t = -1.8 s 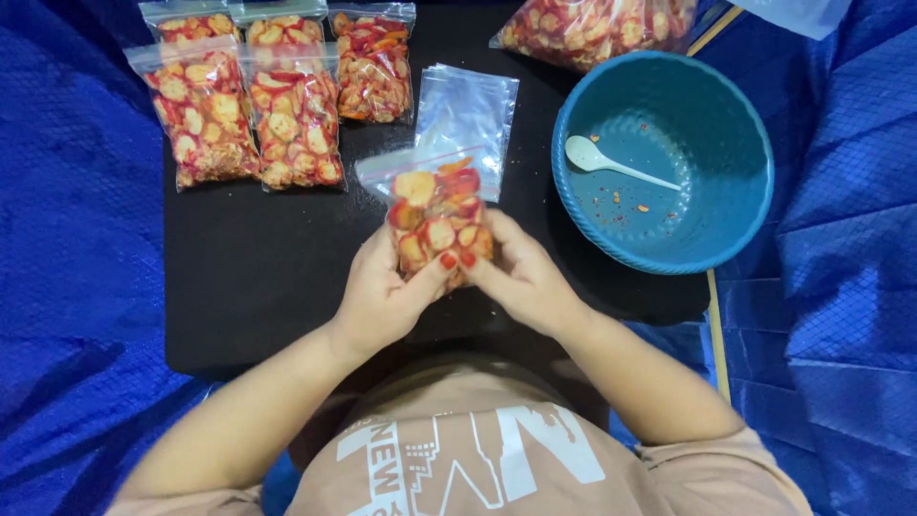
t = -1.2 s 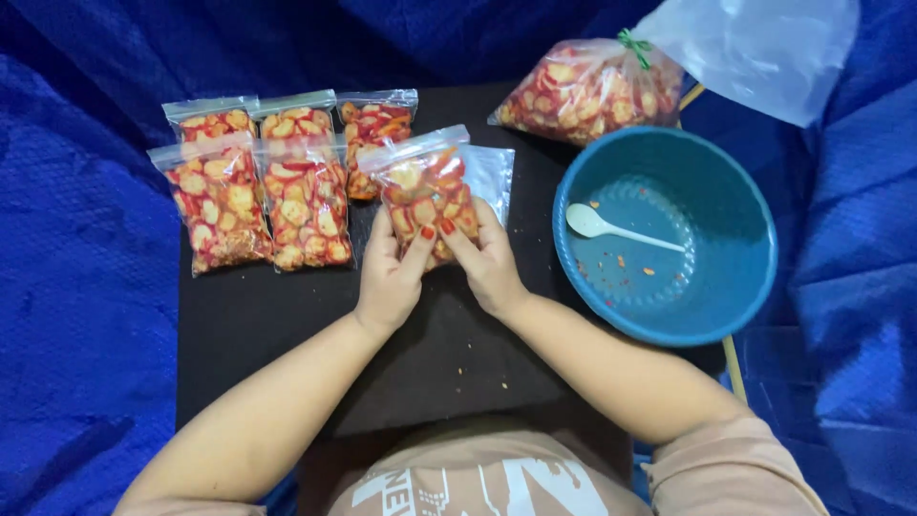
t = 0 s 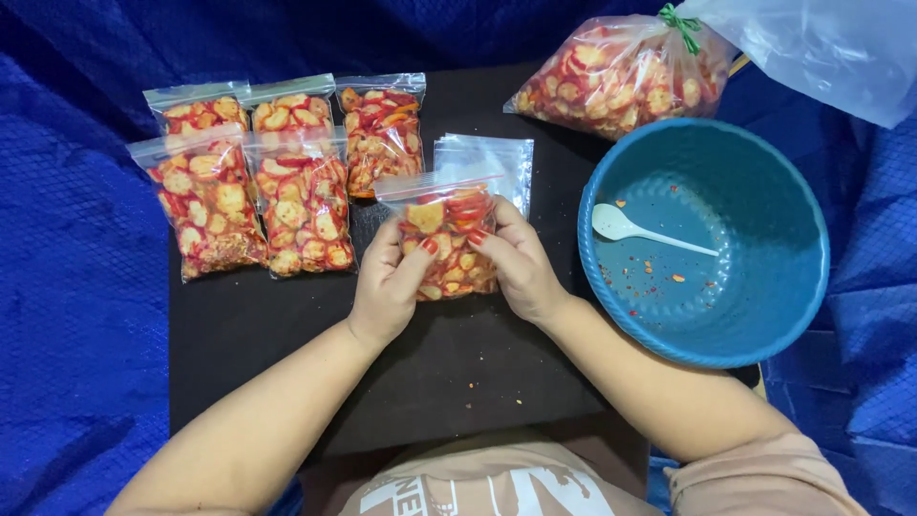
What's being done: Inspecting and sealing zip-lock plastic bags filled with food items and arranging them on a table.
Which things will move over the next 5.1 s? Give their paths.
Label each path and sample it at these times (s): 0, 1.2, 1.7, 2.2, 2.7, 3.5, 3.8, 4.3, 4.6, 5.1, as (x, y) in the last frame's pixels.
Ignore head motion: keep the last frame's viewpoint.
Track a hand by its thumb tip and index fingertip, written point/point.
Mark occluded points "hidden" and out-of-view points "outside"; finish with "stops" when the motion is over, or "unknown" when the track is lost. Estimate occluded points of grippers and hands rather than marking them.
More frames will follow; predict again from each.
zip-lock bag of red and yellow chips: (447, 236) (476, 225) (436, 197) (426, 211) (430, 213) (426, 227) (456, 214) (432, 198) (423, 200) (445, 207)
left hand: (432, 235)/(433, 213) (477, 276)/(458, 213) (442, 238)/(423, 191) (423, 224)/(422, 194) (380, 212)/(408, 171) (328, 223)/(420, 171) (321, 214)/(424, 169) (438, 232)/(428, 211) (436, 228)/(425, 207) (453, 242)/(429, 191)
right hand: (477, 227)/(464, 209) (507, 196)/(496, 180) (463, 225)/(465, 196) (446, 240)/(447, 213) (454, 241)/(457, 213) (455, 241)/(459, 206) (468, 235)/(472, 191) (457, 243)/(472, 180) (454, 245)/(473, 178) (473, 219)/(467, 206)

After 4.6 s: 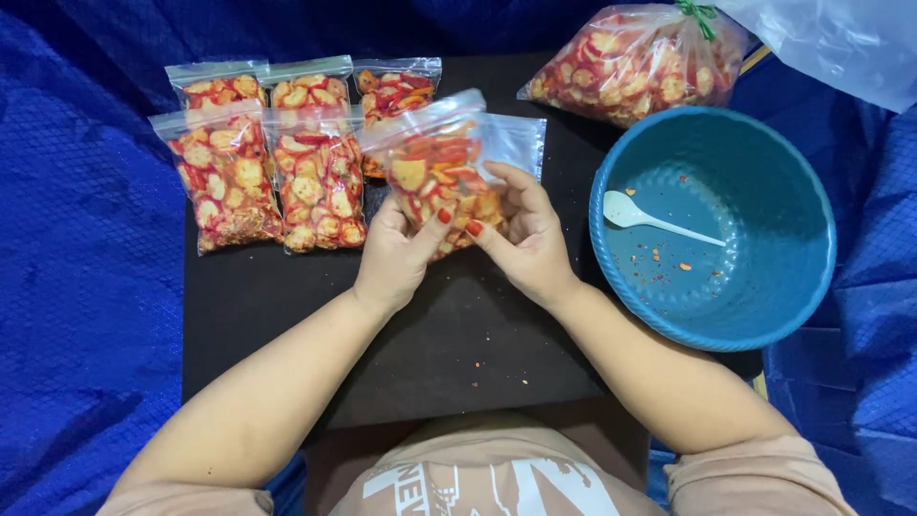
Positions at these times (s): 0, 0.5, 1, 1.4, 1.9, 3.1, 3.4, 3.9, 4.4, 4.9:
zip-lock bag of red and yellow chips: (438, 179) (461, 187) (465, 190) (470, 197) (471, 206) (464, 190) (481, 181) (468, 159) (444, 161) (410, 166)
left hand: (451, 207)/(440, 187) (467, 221)/(445, 171) (451, 208)/(450, 189) (450, 209)/(457, 194) (447, 210)/(454, 193) (468, 223)/(453, 191) (470, 223)/(453, 182) (447, 212)/(406, 154) (487, 274)/(471, 250) (460, 248)/(454, 223)
right hand: (468, 225)/(488, 159) (487, 199)/(481, 187) (495, 195)/(486, 203) (492, 189)/(480, 171) (488, 200)/(483, 177) (484, 198)/(479, 170) (503, 185)/(501, 161) (480, 203)/(521, 138) (466, 201)/(501, 136) (435, 177)/(440, 140)

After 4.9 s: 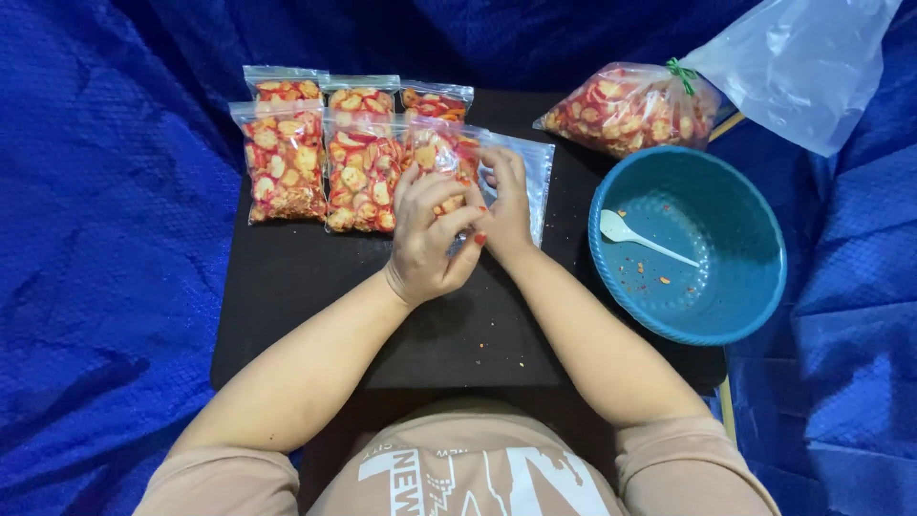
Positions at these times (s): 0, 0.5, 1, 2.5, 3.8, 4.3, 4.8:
zip-lock bag of red and yellow chips: (362, 173) (365, 160) (361, 163) (294, 213) (289, 215) stops
left hand: (484, 232)/(482, 210) (409, 200)/(358, 162) (381, 187)/(351, 148) (358, 192)/(256, 112) (318, 165)/(290, 118) (318, 167)/(290, 119) (335, 166)/(306, 121)

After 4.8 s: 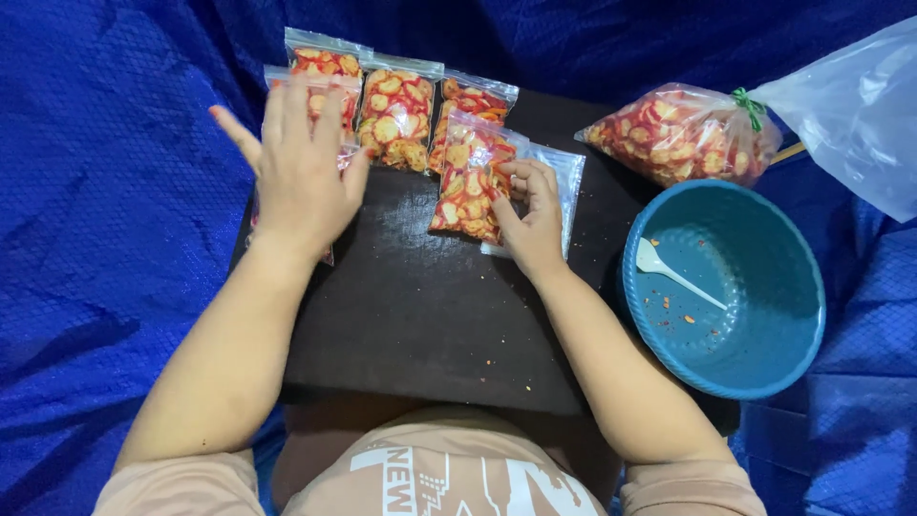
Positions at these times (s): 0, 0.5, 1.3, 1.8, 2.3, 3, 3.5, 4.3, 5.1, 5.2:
zip-lock bag of red and yellow chips: (476, 178) (479, 177) (472, 187) (466, 198) (460, 197) (462, 205) (467, 208) (476, 159) (469, 171) (470, 171)
left hand: (363, 153)/(339, 101) (463, 189)/(441, 184) (456, 186)/(446, 154) (474, 200)/(462, 149) (470, 207)/(465, 166) (479, 205)/(477, 195) (473, 194)/(484, 195) (474, 197)/(470, 157) (446, 164)/(466, 153) (447, 166)/(464, 158)
right hand: (500, 194)/(499, 170) (498, 193)/(504, 168) (503, 199)/(509, 171) (493, 201)/(537, 147) (484, 202)/(490, 197) (491, 201)/(493, 211) (482, 201)/(488, 190) (498, 190)/(498, 169) (478, 208)/(492, 182) (481, 207)/(493, 182)

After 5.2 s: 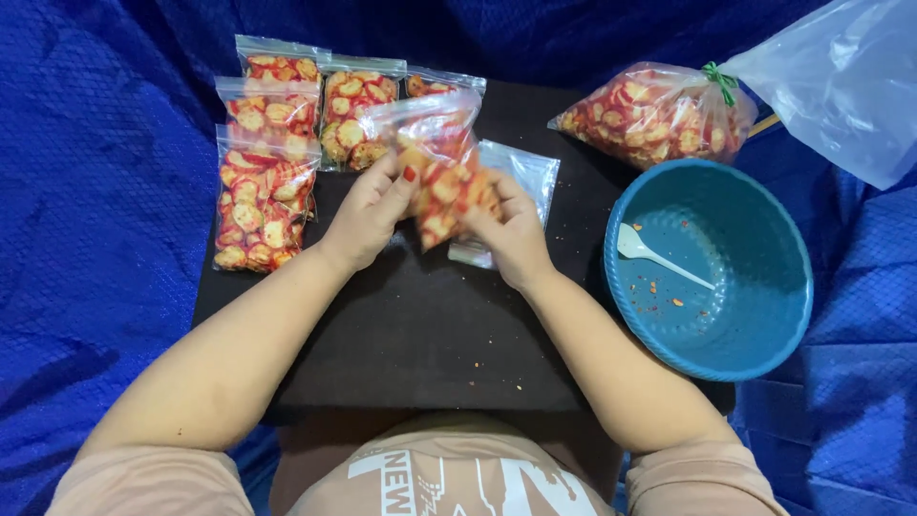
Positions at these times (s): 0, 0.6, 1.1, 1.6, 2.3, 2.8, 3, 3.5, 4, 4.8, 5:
left hand: (414, 168)/(433, 157) (421, 173)/(429, 149) (432, 184)/(415, 149) (416, 180)/(408, 136) (417, 187)/(417, 125) (421, 185)/(427, 136) (424, 179)/(430, 140) (427, 191)/(427, 150) (417, 169)/(409, 170) (430, 181)/(418, 167) (427, 176)/(420, 166)
right hand: (455, 207)/(466, 180) (445, 217)/(459, 173) (442, 224)/(454, 187) (435, 225)/(447, 179) (445, 221)/(453, 181) (451, 218)/(458, 182) (449, 217)/(458, 180) (454, 216)/(461, 182) (447, 219)/(452, 188) (439, 226)/(447, 188) (438, 226)/(446, 187)

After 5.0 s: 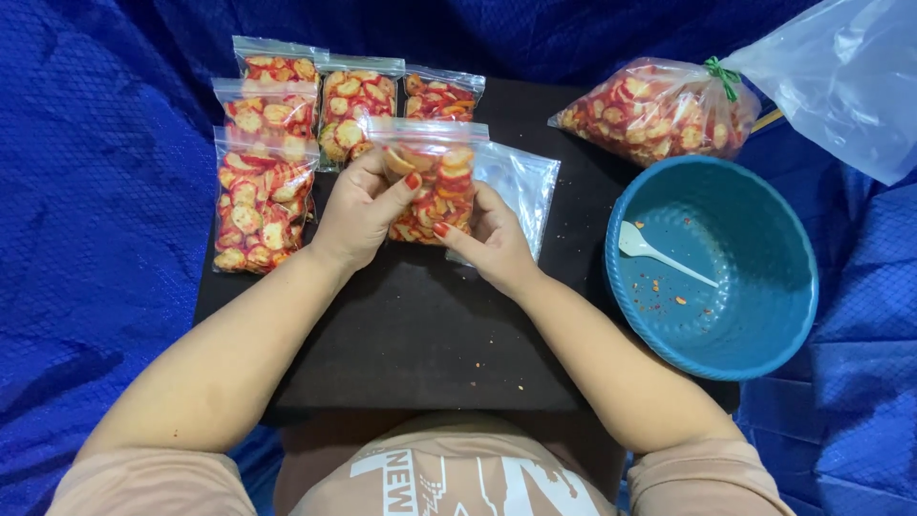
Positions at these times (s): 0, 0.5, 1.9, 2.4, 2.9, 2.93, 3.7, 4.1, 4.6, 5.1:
zip-lock bag of red and yellow chips: (428, 182) (425, 188) (435, 175) (439, 165) (451, 158) (450, 162) (464, 163) (464, 158) (457, 167) (453, 192)
left hand: (424, 176)/(418, 166) (424, 178)/(422, 166) (424, 181)/(425, 152) (448, 211)/(434, 156) (452, 216)/(439, 160) (450, 215)/(437, 161) (446, 204)/(433, 177) (442, 203)/(430, 183) (452, 207)/(439, 188) (457, 225)/(449, 178)
right hand: (436, 226)/(445, 187) (434, 228)/(441, 187) (452, 209)/(456, 182) (449, 212)/(455, 181) (462, 201)/(474, 171) (462, 200)/(471, 174) (459, 212)/(470, 188) (471, 195)/(471, 175) stops

